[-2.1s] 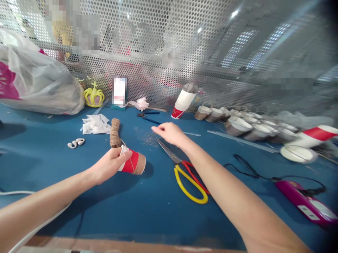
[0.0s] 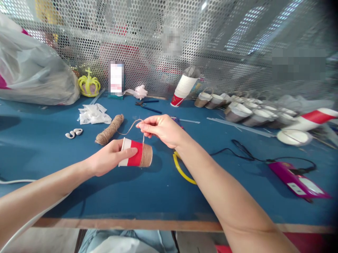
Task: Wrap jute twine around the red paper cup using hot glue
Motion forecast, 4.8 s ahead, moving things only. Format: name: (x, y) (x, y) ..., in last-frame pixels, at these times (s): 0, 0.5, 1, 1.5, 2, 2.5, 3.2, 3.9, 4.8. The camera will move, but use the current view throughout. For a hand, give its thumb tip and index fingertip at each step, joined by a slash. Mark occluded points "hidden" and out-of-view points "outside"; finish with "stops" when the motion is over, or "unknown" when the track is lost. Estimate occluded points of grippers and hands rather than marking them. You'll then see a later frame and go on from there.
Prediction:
red paper cup partly wrapped in twine: (136, 154) (137, 153) (137, 152) (128, 141) (127, 139) (127, 141) (127, 141) (127, 142) (145, 169)
left hand: (140, 149)/(141, 153) (139, 150)/(139, 154) (138, 148)/(140, 152) (125, 129)/(131, 124) (123, 129)/(130, 124) (123, 130)/(130, 131) (124, 131)/(131, 132) (125, 132)/(131, 133) (146, 174)/(146, 179)
right hand: (138, 127)/(138, 128) (136, 131)/(137, 133) (136, 130)/(137, 133) (141, 121)/(145, 128) (136, 141)/(136, 136) (136, 143)/(137, 138) (136, 142)/(137, 139) (136, 144)/(138, 140) (134, 125)/(123, 118)

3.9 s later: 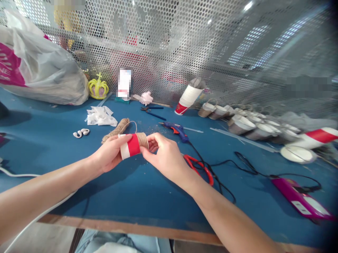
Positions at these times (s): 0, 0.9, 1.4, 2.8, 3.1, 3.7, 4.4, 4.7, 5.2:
red paper cup partly wrapped in twine: (134, 145) (151, 173) (151, 175) (144, 164) (144, 162) (143, 153) (142, 151) stops
blue hot glue gun: (177, 130) (177, 130) (177, 130) (177, 130) (177, 130) (178, 137) (179, 149) stops
jute twine bundle: (119, 129) (119, 129) (132, 109) (133, 112) stops
left hand: (133, 136)/(138, 138) (152, 178)/(152, 184) (152, 176)/(154, 179) (150, 150)/(150, 150) (147, 150)/(146, 161) (144, 152)/(140, 162) (142, 150)/(137, 160) stops
right hand: (143, 148)/(145, 145) (140, 130)/(130, 122) (136, 107)/(137, 108) (127, 139)/(126, 150) (140, 129)/(142, 139) unknown

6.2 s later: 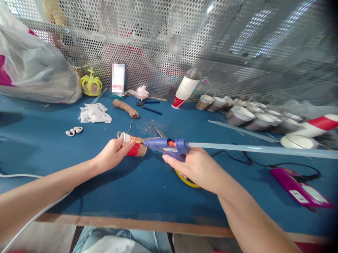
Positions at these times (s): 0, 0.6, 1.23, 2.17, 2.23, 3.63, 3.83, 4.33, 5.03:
blue hot glue gun: (170, 147) (168, 150) (167, 150) (172, 148) (172, 148) (172, 147) (172, 151) (166, 155) (172, 145)
left hand: (133, 142)/(123, 154) (134, 140)/(133, 153) (134, 139)/(128, 153) (133, 147)/(130, 154) (133, 148)/(129, 156) (133, 149)/(128, 158) (133, 146)/(127, 157) (134, 141)/(137, 152) (133, 149)/(122, 159)
right hand: (165, 156)/(175, 164) (165, 159)/(168, 163) (164, 158)/(166, 161) (165, 156)/(170, 165) (165, 155)/(169, 164) (165, 157)/(172, 167) (165, 159)/(171, 169) (163, 163)/(171, 173) (165, 154)/(169, 162)

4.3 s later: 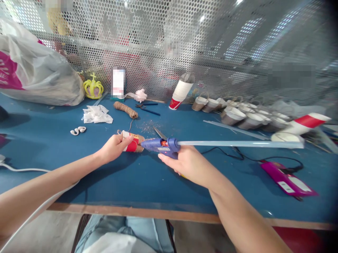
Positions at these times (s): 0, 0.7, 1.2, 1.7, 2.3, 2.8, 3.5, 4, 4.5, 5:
red paper cup partly wrapped in twine: (133, 143) (135, 143) (135, 142) (136, 146) (135, 150) (136, 152) (136, 149) (134, 145) stops
blue hot glue gun: (163, 146) (168, 138) (175, 118) (170, 122) stops
left hand: (135, 136)/(138, 148) (134, 144)/(124, 153) (133, 142)/(122, 151) (136, 147)/(124, 155) (135, 145)/(124, 154) (135, 146)/(125, 155) (136, 145)/(123, 154) (133, 134)/(131, 146) (135, 138)/(130, 150) (134, 140)/(129, 152)
right hand: (161, 155)/(168, 163) (162, 147)/(167, 154) (171, 121)/(174, 128) (134, 123)/(140, 132) (122, 135)/(127, 140) (120, 138)/(127, 140) (129, 137)/(135, 139) (140, 127)/(146, 130) (139, 128)/(144, 133) (138, 130)/(143, 135)

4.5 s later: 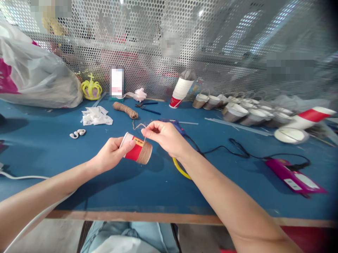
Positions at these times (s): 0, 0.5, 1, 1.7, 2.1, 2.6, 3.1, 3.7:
red paper cup partly wrapped in twine: (137, 149) (138, 148) (137, 148) (136, 146) (127, 139) (127, 139) (130, 144) (129, 144)
left hand: (136, 141)/(131, 153) (135, 143)/(131, 155) (134, 141)/(131, 153) (133, 139)/(135, 148) (126, 126)/(130, 133) (125, 127)/(132, 133) (130, 128)/(135, 139) (129, 141)/(127, 148)
right hand: (140, 130)/(146, 135) (139, 132)/(145, 137) (141, 128)/(147, 133) (141, 127)/(143, 134) (133, 144)/(135, 129) (134, 144)/(136, 130) (140, 153)/(139, 138) (174, 127)/(176, 127)

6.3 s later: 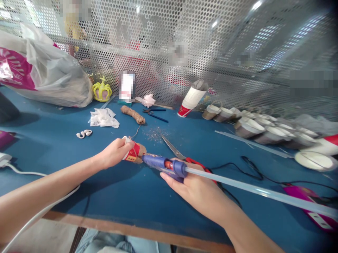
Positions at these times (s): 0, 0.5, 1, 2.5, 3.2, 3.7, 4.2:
blue hot glue gun: (166, 166) (167, 165) (168, 160) (165, 165) (170, 153) (171, 152) (172, 155)
left hand: (134, 144)/(132, 153) (134, 144)/(133, 153) (135, 145)/(137, 154) (133, 143)/(135, 151) (135, 151)/(128, 160) (135, 152)/(126, 160) (135, 152)/(125, 159)
right hand: (166, 172)/(164, 174) (165, 172)/(165, 173) (165, 167)/(164, 167) (164, 171)/(163, 173) (165, 161)/(173, 172) (164, 161)/(174, 172) (166, 163)/(177, 176)

